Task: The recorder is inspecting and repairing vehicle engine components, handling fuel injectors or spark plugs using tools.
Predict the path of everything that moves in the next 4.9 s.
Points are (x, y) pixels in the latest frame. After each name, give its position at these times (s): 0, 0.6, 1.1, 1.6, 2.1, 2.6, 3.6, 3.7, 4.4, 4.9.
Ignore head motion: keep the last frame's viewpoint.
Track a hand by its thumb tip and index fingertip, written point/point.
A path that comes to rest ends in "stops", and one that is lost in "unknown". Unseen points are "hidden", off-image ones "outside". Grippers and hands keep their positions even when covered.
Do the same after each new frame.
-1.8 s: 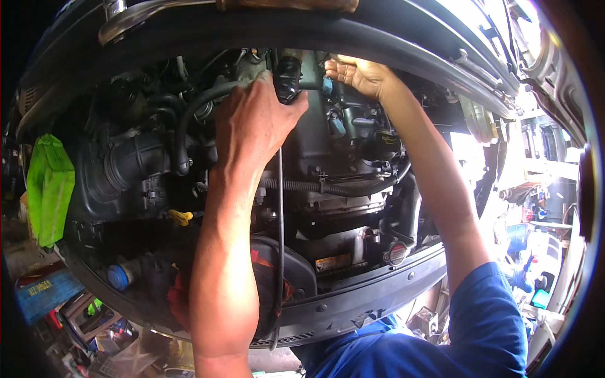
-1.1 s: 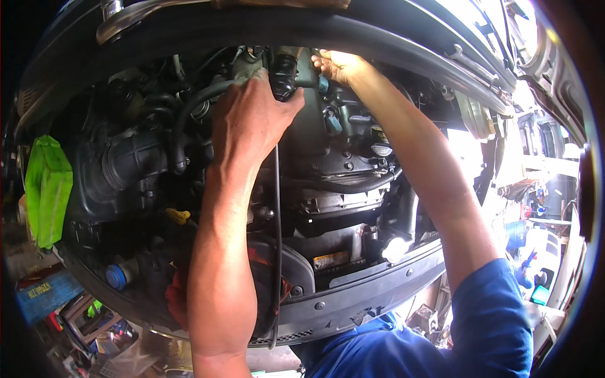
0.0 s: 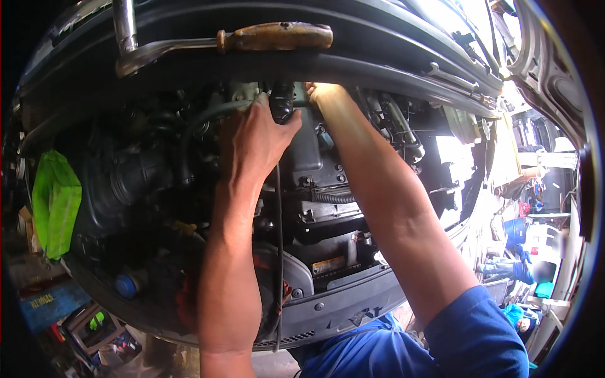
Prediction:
left hand: (297, 110)/(269, 110) (299, 114)/(276, 105) (299, 115)/(276, 107) (301, 115)/(276, 109) (299, 115)/(274, 109) (299, 116)/(276, 111) (296, 117)/(271, 116) (296, 119)/(270, 118) (290, 119)/(263, 119) (290, 90)/(277, 88)
right hand: (324, 57)/(314, 65) (327, 62)/(315, 67) (324, 66)/(314, 70) (323, 66)/(317, 69) (321, 65)/(317, 68) (320, 63)/(315, 64) (313, 78)/(315, 71) (314, 79)/(316, 71) (320, 79)/(323, 74) (305, 135)/(308, 122)

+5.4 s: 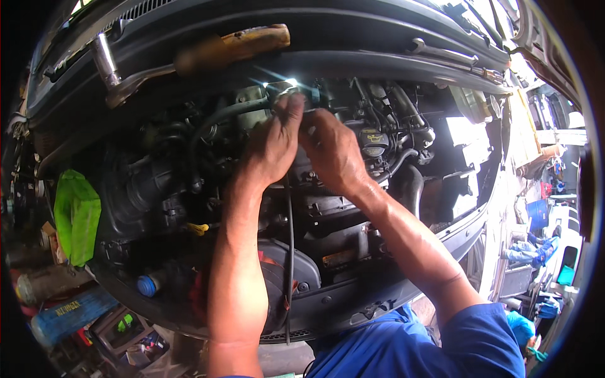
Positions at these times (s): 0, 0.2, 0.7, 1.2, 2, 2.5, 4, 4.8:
black corded work light: (291, 98) (280, 101) (277, 90) (275, 87) (273, 88) (272, 89) (262, 77) (264, 80)
left hand: (302, 96)/(288, 91) (296, 118)/(254, 96) (288, 104)/(266, 97) (286, 106)/(266, 99) (284, 106)/(264, 98) (283, 106)/(263, 99) (276, 99)/(259, 99) (277, 99)/(258, 95)
right hand: (298, 136)/(302, 123) (339, 90)/(341, 91) (316, 56)/(317, 53) (313, 60)/(314, 52) (310, 61)/(315, 56) (309, 60)/(314, 54) (308, 56)/(320, 55) (311, 62)/(319, 60)

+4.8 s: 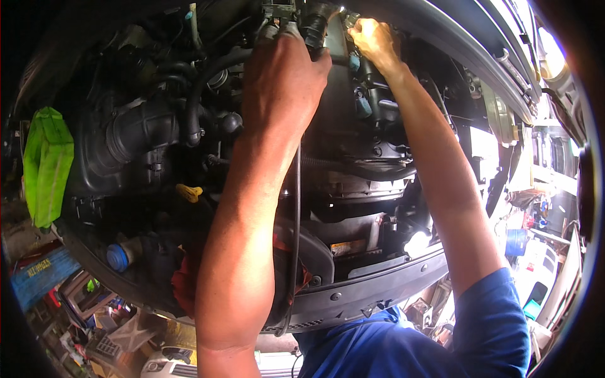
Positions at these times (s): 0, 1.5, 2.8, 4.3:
left hand: (325, 51)/(300, 43) (325, 52)/(299, 43) (324, 57)/(294, 40) (320, 45)/(293, 30)

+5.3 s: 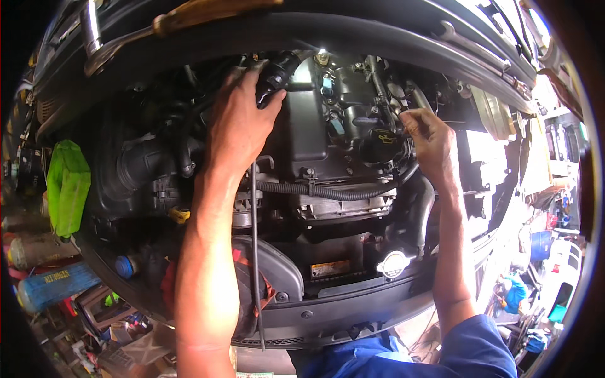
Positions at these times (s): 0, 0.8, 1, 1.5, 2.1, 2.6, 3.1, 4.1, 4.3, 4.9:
black corded work light: (277, 76) (280, 66) (276, 64) (278, 59) stops
right hand: (408, 116)/(409, 116) (342, 60)/(343, 57) (323, 49)/(332, 51) (325, 52)/(337, 43) (323, 50)/(334, 51) (328, 54)/(337, 53) (327, 57)/(336, 54) (323, 55)/(332, 53) (326, 48)/(335, 46) (330, 53)/(335, 50)

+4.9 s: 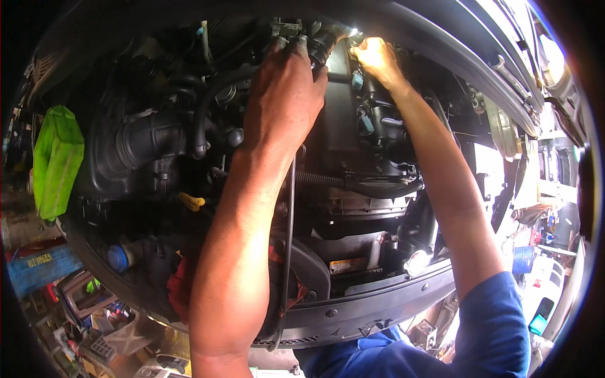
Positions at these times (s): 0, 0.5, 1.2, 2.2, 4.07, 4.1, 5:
black corded work light: (322, 43) (325, 49) (324, 58) (324, 55) (317, 52) (316, 51) (326, 52)
right hand: (358, 50)/(361, 48) (365, 45)/(368, 41) (359, 46)/(363, 39) (353, 46)/(357, 41) (394, 163)/(397, 160) (390, 165)/(394, 161) (401, 92)/(401, 82)

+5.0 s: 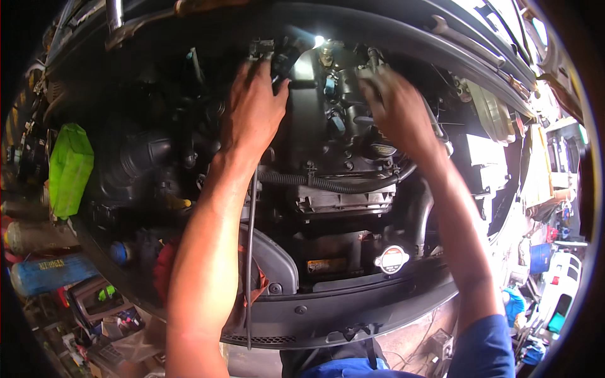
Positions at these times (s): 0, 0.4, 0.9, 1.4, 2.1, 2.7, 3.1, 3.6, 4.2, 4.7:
black corded work light: (286, 61) (278, 58) (281, 68) (270, 61) (290, 62) (322, 67) (283, 66) (265, 75) (267, 67) (281, 72)
left hand: (285, 80)/(268, 58) (277, 79)/(259, 57) (283, 85)/(268, 64) (275, 69)/(258, 47) (287, 76)/(279, 47) (312, 90)/(317, 58) (287, 79)/(278, 51) (270, 88)/(254, 67) (275, 77)/(242, 66) (229, 268)/(200, 242)
right hand: (367, 87)/(367, 78) (334, 46)/(338, 41) (335, 46)/(341, 40) (393, 129)/(397, 115) (396, 135)/(395, 125) (392, 139)/(394, 128) (394, 139)/(393, 127) (393, 140)/(391, 126) (389, 137)/(389, 123) (387, 117)/(391, 98)

